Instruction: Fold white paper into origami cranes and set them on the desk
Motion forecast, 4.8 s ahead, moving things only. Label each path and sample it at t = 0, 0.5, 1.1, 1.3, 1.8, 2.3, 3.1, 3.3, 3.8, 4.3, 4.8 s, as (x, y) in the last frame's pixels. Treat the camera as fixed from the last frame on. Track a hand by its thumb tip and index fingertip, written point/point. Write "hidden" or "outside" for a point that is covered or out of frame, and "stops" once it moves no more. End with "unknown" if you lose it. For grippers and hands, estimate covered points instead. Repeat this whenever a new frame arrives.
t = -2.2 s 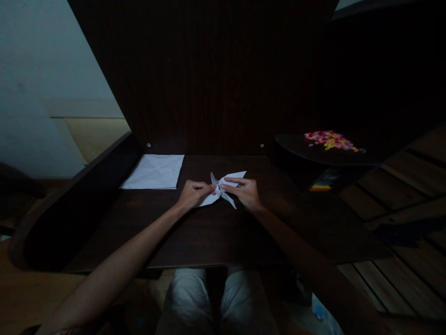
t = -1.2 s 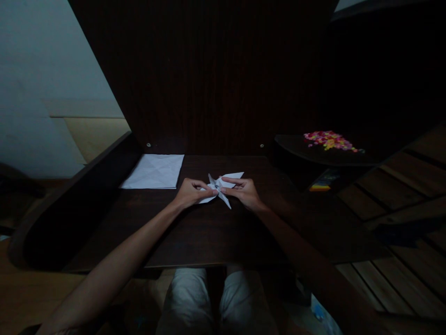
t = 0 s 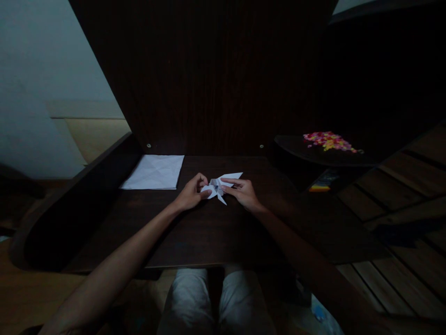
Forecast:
left hand: (212, 193)/(206, 186) (212, 190)/(213, 195) (215, 190)/(212, 195) (215, 191)/(212, 195) (216, 192)/(213, 196) (212, 187)/(210, 189) (213, 187)/(210, 172) (213, 187)/(211, 173) (211, 190)/(212, 174) (212, 189)/(209, 177) (212, 185)/(210, 178)
right hand: (221, 188)/(221, 179) (220, 188)/(217, 182) (221, 187)/(220, 179) (221, 187)/(220, 180) (220, 188)/(220, 180) (226, 181)/(222, 177) (223, 184)/(222, 179) (224, 182)/(223, 179) (230, 179)/(224, 179) (228, 187)/(223, 180) (225, 183)/(225, 186)

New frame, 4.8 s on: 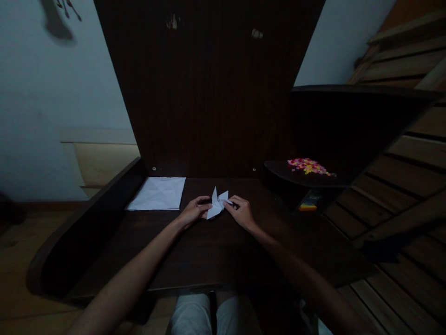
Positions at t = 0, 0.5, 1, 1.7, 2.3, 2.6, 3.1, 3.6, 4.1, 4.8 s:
white origami crane: (217, 204) (250, 176) (253, 178) (253, 178) (253, 179) (253, 178) (254, 177) (221, 191) (212, 193) (212, 191)
left hand: (213, 205)/(210, 198) (197, 197)/(198, 191) (187, 196)/(184, 190) (181, 194)/(176, 194) (182, 195)/(177, 197) (182, 196)/(177, 198) (182, 194)/(177, 193) (218, 210)/(218, 205) (213, 206)/(211, 209) (211, 206)/(214, 194)
right hand: (225, 203)/(224, 206) (255, 177)/(255, 178) (257, 182)/(260, 178) (250, 192)/(247, 191) (257, 185)/(260, 179) (256, 184)/(259, 180) (259, 182)/(259, 179) (229, 194)/(230, 193) (219, 200)/(216, 192) (220, 200)/(212, 194)

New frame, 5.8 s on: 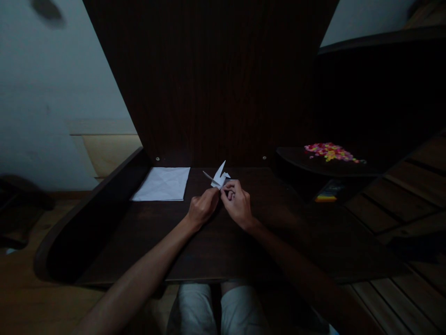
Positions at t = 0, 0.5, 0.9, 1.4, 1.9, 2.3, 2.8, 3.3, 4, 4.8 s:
white origami crane: (219, 179) (220, 180) (222, 181) (222, 182) (255, 168) (262, 167) stops
white square paper sheet: (163, 184) (163, 184) (163, 184) (163, 184) (163, 184) (163, 184) (163, 184) (163, 184) (162, 183) (205, 188)
left hand: (216, 197)/(219, 189) (216, 196)/(214, 197) (215, 194)/(213, 196) (217, 197)/(219, 191) (212, 194)/(213, 190) (208, 191)/(208, 187) (204, 188)/(204, 183) (186, 186)/(179, 186) (183, 184)/(179, 187) (230, 198)/(229, 197)
right hand: (224, 191)/(225, 189) (224, 191)/(225, 190) (229, 182)/(234, 187) (229, 181)/(232, 189) (260, 169)/(262, 172) (266, 168)/(268, 169) (265, 169)/(270, 167) (260, 180)/(263, 185) (235, 192)/(240, 201) (241, 184)/(234, 187)

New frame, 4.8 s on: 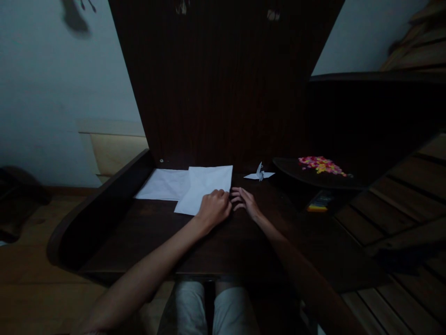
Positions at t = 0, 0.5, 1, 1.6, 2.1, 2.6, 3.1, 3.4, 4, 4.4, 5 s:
white square paper sheet: (206, 190) (222, 198) (222, 195) (214, 198) (214, 197) (213, 199) (217, 194) (218, 192) (221, 188) stops
left hand: (228, 201)/(227, 200) (229, 221)/(231, 208) (220, 208)/(217, 200) (210, 204)/(212, 202) (222, 209)/(224, 201) (222, 210)/(224, 200) (204, 193)/(205, 184) stops
right hand: (238, 189)/(232, 191) (237, 193)/(235, 192) (234, 199)/(231, 197) (226, 207)/(219, 200) (226, 216)/(226, 191) (231, 204)/(225, 196) (233, 204)/(229, 194) (233, 203)/(231, 195) (239, 192)/(241, 185) (236, 192)/(237, 186) (229, 203)/(232, 192)

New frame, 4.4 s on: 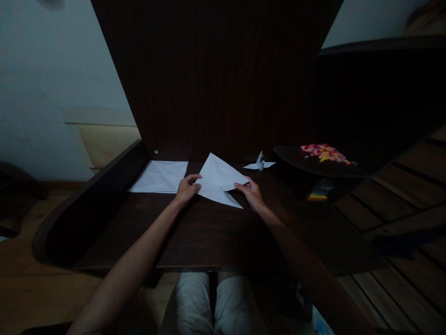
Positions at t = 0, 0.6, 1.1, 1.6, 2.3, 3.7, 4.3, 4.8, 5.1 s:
left hand: (200, 186)/(202, 177) (200, 185)/(201, 177) (199, 189)/(202, 177) (199, 186)/(202, 174) (194, 184)/(200, 178) (221, 210)/(225, 197) stops
right hand: (235, 184)/(237, 177) (228, 194)/(231, 183) (234, 194)/(231, 186) (237, 188)/(235, 183) (238, 190)/(242, 182) (234, 193)/(235, 190) (232, 196)/(231, 192) stops

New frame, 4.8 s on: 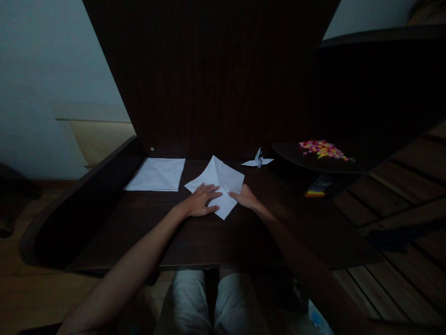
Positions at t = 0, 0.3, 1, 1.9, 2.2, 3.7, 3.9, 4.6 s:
left hand: (219, 209)/(223, 195) (219, 209)/(223, 193) (217, 210)/(224, 195) (210, 197)/(216, 194) (211, 195)/(215, 189) (214, 200)/(216, 193) (211, 196)/(215, 189) (213, 195)/(218, 185)
right hand: (229, 194)/(227, 187) (230, 194)/(227, 186) (232, 191)/(231, 184) (228, 197)/(220, 195) (232, 191)/(226, 185) (224, 207)/(218, 189) (225, 200)/(219, 189) (227, 199)/(216, 197)

